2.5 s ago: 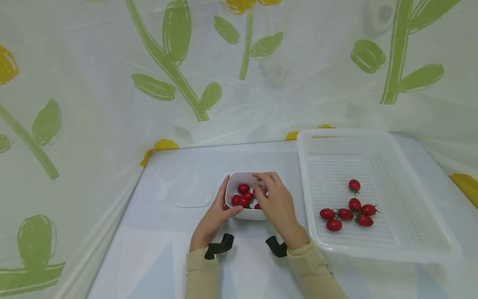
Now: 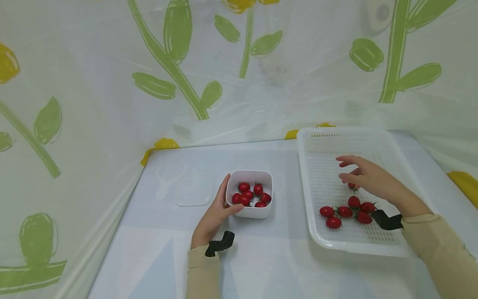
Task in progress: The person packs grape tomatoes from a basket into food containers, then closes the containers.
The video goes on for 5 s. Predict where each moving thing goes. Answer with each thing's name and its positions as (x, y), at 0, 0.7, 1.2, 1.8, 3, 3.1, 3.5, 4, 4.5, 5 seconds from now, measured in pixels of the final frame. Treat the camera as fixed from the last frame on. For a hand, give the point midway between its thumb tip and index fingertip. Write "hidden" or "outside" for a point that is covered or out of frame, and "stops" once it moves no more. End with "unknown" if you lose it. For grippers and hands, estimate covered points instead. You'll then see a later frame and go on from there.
red grape tomato: (353, 185) (353, 185) (352, 181) (351, 178) (345, 156) (341, 155) (320, 156) (289, 169) (264, 182) (259, 188)
right hand: (338, 168) (349, 178) (348, 184) (347, 183) (341, 158) (337, 157) (317, 157) (285, 170) (260, 183) (255, 187)

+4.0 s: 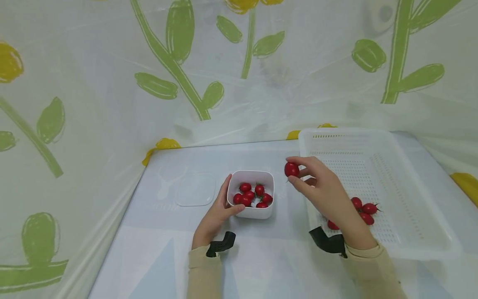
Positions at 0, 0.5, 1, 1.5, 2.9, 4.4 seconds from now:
red grape tomato: (291, 169) (266, 183) (260, 189) (257, 191) (256, 196) (256, 196)
right hand: (287, 170) (262, 183) (257, 188) (256, 191) (267, 184) (323, 176)

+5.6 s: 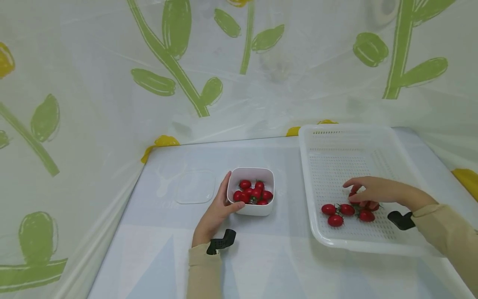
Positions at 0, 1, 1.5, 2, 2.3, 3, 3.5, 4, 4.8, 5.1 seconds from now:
red grape tomato: (355, 198) (342, 192) (339, 175) (326, 167) (319, 164) (295, 161) (279, 163) (269, 172) (264, 180) (261, 183)
right hand: (346, 197) (338, 196) (334, 180) (321, 171) (313, 168) (290, 163) (275, 163) (265, 171) (259, 181) (259, 183)

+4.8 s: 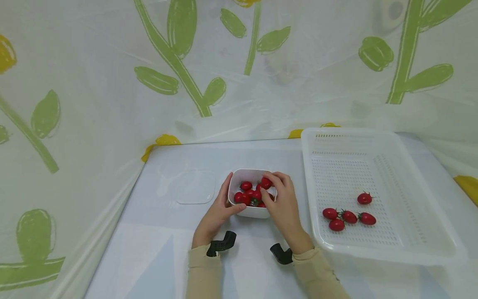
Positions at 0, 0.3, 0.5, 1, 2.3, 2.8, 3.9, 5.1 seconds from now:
right hand: (261, 183) (261, 185) (263, 185) (260, 184) (286, 185) (313, 180) (353, 186) (354, 201)

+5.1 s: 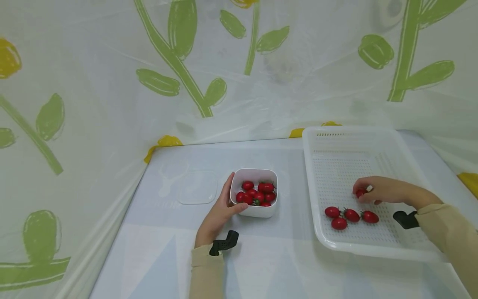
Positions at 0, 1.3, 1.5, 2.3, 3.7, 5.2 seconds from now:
red grape tomato: (361, 193) (350, 178) (344, 175) (313, 178) (273, 174) (255, 187)
right hand: (356, 200) (344, 181) (339, 178) (308, 183) (267, 176) (258, 184)

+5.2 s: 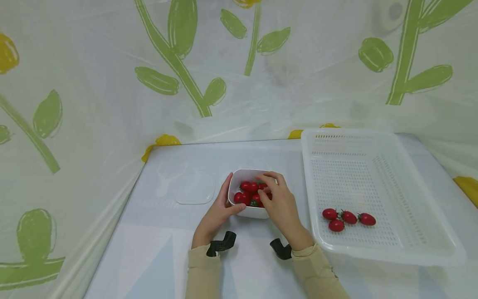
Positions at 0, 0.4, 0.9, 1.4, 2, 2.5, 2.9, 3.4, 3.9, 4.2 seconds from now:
right hand: (257, 185) (257, 184) (257, 183) (267, 182) (291, 185) (313, 189) (327, 198) (342, 205) (344, 210) (343, 215)

